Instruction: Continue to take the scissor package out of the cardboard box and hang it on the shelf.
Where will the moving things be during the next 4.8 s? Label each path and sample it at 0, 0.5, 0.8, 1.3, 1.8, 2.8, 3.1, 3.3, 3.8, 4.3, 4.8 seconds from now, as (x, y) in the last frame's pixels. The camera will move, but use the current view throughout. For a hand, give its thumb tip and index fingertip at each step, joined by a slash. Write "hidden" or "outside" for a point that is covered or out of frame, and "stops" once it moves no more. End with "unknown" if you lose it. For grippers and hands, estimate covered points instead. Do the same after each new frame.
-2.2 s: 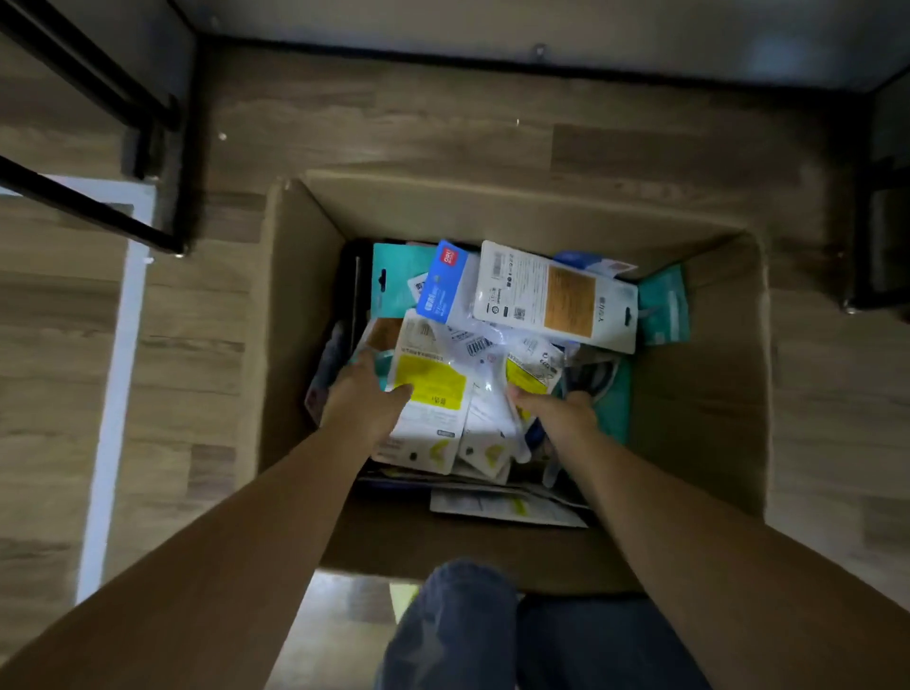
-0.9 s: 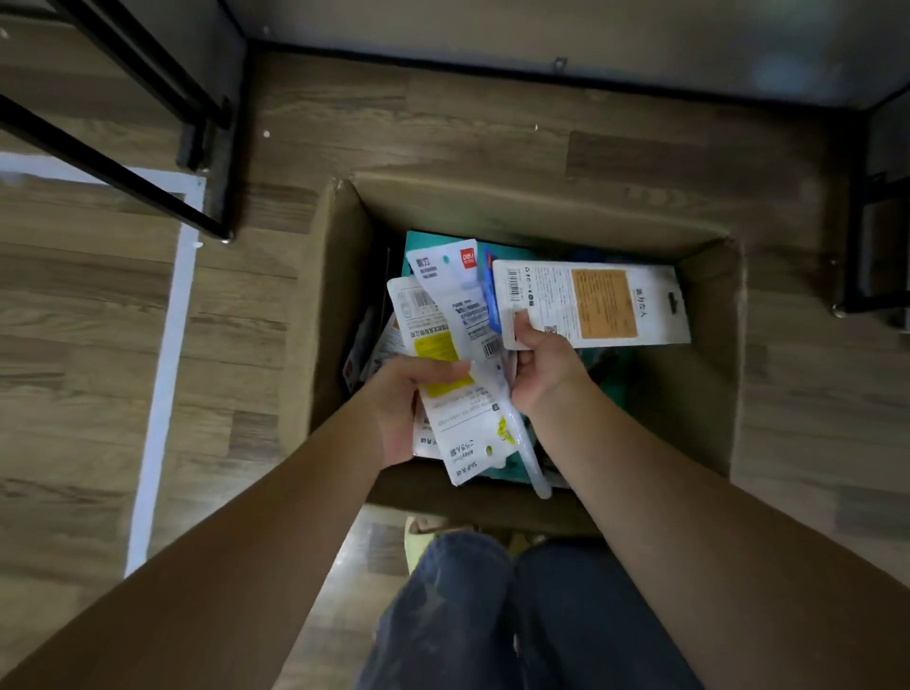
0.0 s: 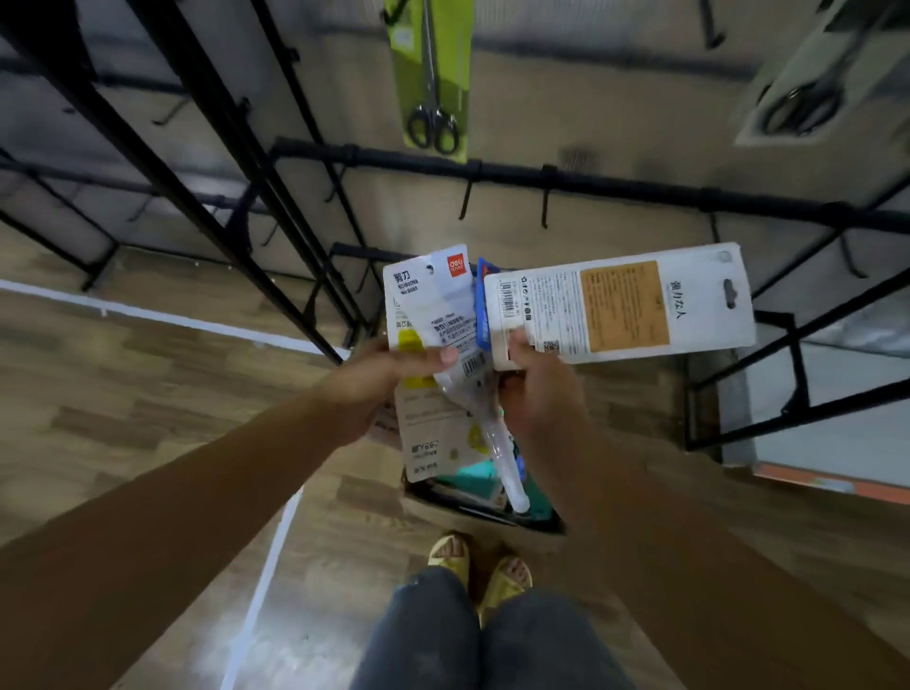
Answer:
blue-topped scissor pack with yellow sticker: (482, 306) (604, 97) outside hidden hidden hidden hidden hidden hidden hidden hidden
white card pack of black scissors: (620, 306) outside outside outside (498, 87) outside outside outside outside hidden outside
blue and white tapered scissor pack: (461, 356) (514, 211) (544, 163) (693, 241) outside outside outside outside outside hidden outside
beige pack of purple-handled scissors: (429, 398) (450, 271) (443, 223) hidden hidden hidden hidden hidden hidden hidden outside
left hand: (460, 370)/(460, 347) (490, 173)/(480, 173) (513, 94)/(522, 108) unknown
right hand: (510, 332)/(507, 324) (618, 159)/(651, 112) outside outside unknown

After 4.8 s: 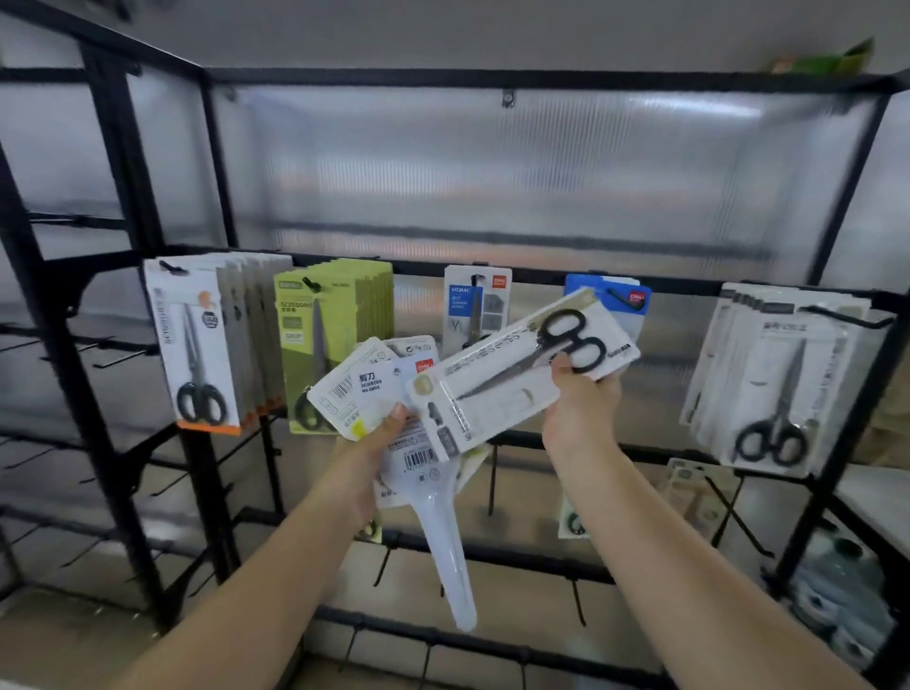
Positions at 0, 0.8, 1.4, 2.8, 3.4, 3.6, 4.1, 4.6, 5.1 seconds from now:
white card pack of black scissors: (526, 373) (520, 460) (894, 435) (789, 389) stops
blue and white tapered scissor pack: (419, 462) (428, 477) (630, 495) (659, 409) (570, 439) (556, 428) (638, 388) (599, 369) (599, 352)
beige pack of purple-handled scissors: (346, 391) (384, 375) (589, 382) (551, 410) (507, 395) (487, 384) (513, 414) (513, 410) (498, 391)
beige pack of purple-handled scissors: (412, 353) (467, 341) (679, 364) (581, 347) (516, 322) (497, 310) (538, 324) (539, 320) (514, 333)
left hand: (409, 409)/(413, 400) (439, 419)/(438, 391) (651, 432)/(644, 410) (544, 363)/(561, 368) (547, 388)/(552, 383) (527, 373)/(528, 367) (513, 373)/(514, 370) (512, 364)/(512, 359) (489, 399)/(488, 373)
right hand: (550, 359)/(571, 337) (527, 466)/(537, 381) outside (678, 348)/(692, 369) (594, 353)/(604, 340) (572, 375)/(587, 336) (662, 351)/(678, 288) (621, 351)/(617, 319) (531, 412)/(544, 387)

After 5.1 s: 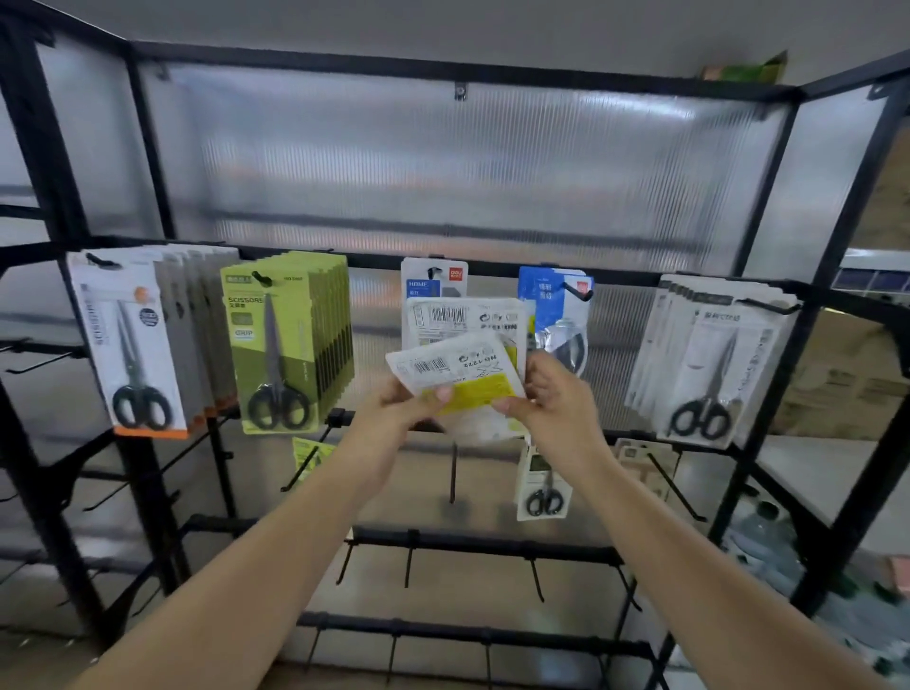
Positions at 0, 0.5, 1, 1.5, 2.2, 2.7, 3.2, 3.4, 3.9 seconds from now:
beige pack of purple-handled scissors: (458, 381) (436, 285) (359, 454) (253, 555) (297, 556) (464, 548) (559, 544) (562, 537) (541, 515)
beige pack of purple-handled scissors: (472, 324) (444, 382) (471, 457) (405, 568) (371, 572) (603, 601) (722, 592) (704, 572) (676, 545)
left hand: (449, 390)/(448, 364) (429, 403)/(439, 374) (344, 486)/(357, 462) (227, 593)/(241, 581) (243, 595)/(260, 582) (431, 588)/(441, 575) (586, 576)/(591, 563) (606, 573)/(608, 558) (605, 549)/(591, 536)
right hand: (489, 400)/(502, 375) (494, 381)/(482, 346) (473, 491)/(487, 458) (410, 598)/(417, 562) (372, 607)/(383, 569) (604, 629)/(614, 602) (742, 610)/(746, 561) (735, 599)/(733, 548) (705, 561)/(708, 522)

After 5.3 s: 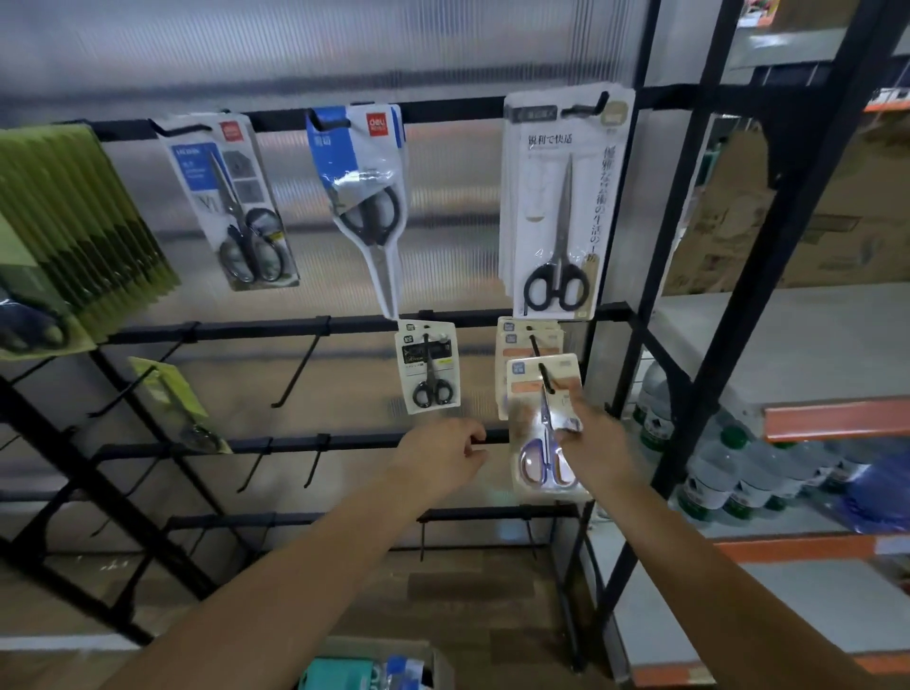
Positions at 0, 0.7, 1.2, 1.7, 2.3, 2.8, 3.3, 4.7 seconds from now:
beige pack of purple-handled scissors: (546, 427) (523, 371) stops
teal pack of mint-handled scissors: (341, 674) (341, 674) (341, 674) (341, 674) outside outside outside (171, 620)
teal pack of mint-handled scissors: outside outside outside outside outside outside hidden (117, 662)
left hand: (487, 444)/(483, 431) (388, 464)/(386, 450) (187, 688)/(197, 672) outside outside outside outside (35, 658)/(115, 638)
right hand: (559, 424)/(570, 372) (451, 462)/(453, 444) (366, 629)/(368, 634) outside outside/(357, 665) outside outside (188, 623)/(186, 585)

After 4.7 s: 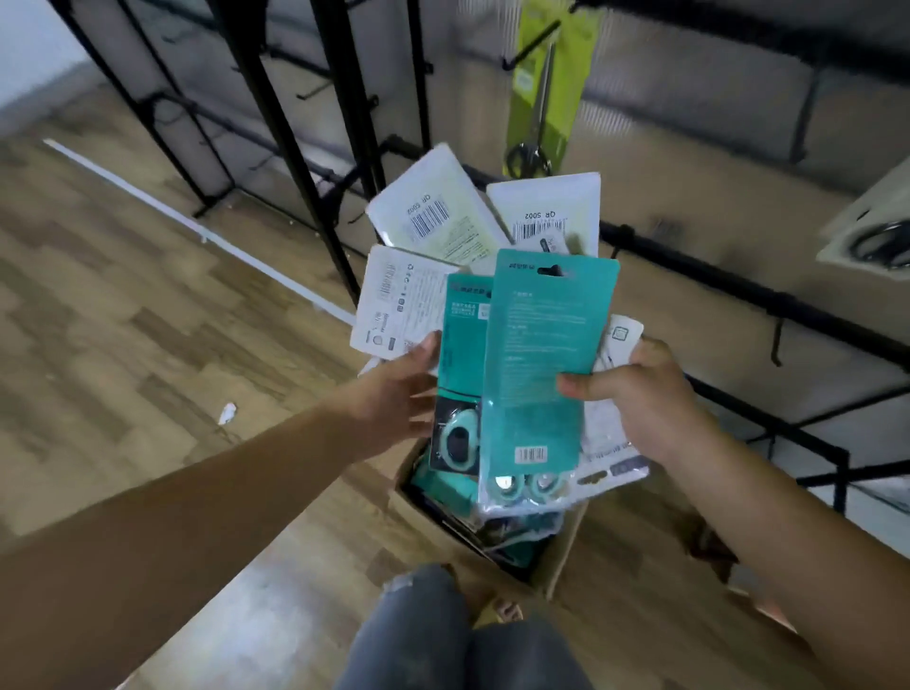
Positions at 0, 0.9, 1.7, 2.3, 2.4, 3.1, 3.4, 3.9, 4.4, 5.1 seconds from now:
teal pack of mint-handled scissors: (545, 377) outside hidden outside outside hidden hidden hidden hidden hidden
teal pack of mint-handled scissors: (461, 377) outside outside (611, 156) (605, 163) (621, 27) (676, 92) (636, 141) (612, 149) (532, 115)
bunch of white scissor packs: (462, 256) hidden outside outside outside outside outside outside outside outside
right hand: (553, 388)/(557, 347) outside unknown

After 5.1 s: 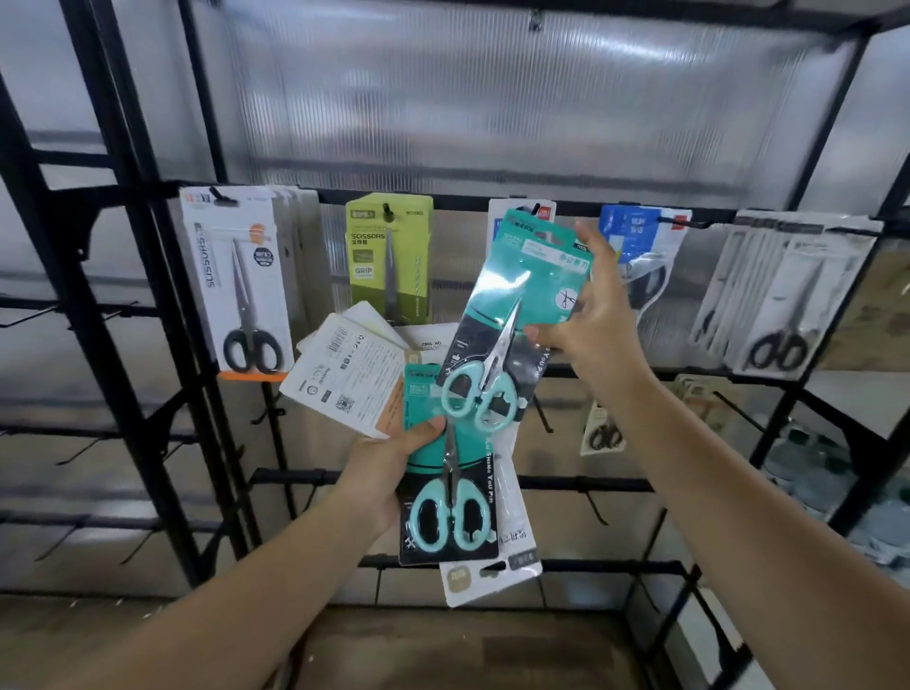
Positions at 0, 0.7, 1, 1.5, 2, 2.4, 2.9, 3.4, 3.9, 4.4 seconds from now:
teal pack of mint-handled scissors: (515, 320) (534, 430) (597, 500) (516, 505) (552, 477) (582, 459) (582, 397) stops
teal pack of mint-handled scissors: (448, 467) (425, 518) (391, 554) (328, 577) (393, 564) (446, 531) (469, 516) (502, 499) (500, 493) (569, 488)
bunch of white scissor packs: (363, 370) (355, 419) (336, 453) (259, 480) (337, 467) (379, 455) (396, 448) (424, 437) (412, 432) (428, 486)
left hand: (448, 428)/(444, 413) (430, 479)/(428, 461) (399, 517)/(396, 503) (334, 540)/(334, 516) (397, 527)/(399, 510) (447, 502)/(440, 486) (471, 484)/(455, 475) (486, 453)/(481, 443) (466, 442)/(466, 448) (440, 464)/(428, 465)
right hand: (516, 331)/(565, 229) (544, 430)/(616, 356) (611, 485)/(664, 418) (535, 499)/(554, 434) (561, 477)/(571, 421) (564, 478)/(574, 424) (546, 445)/(538, 428) (507, 490)/(528, 482) (505, 473)/(520, 468) (581, 474)/(572, 437)

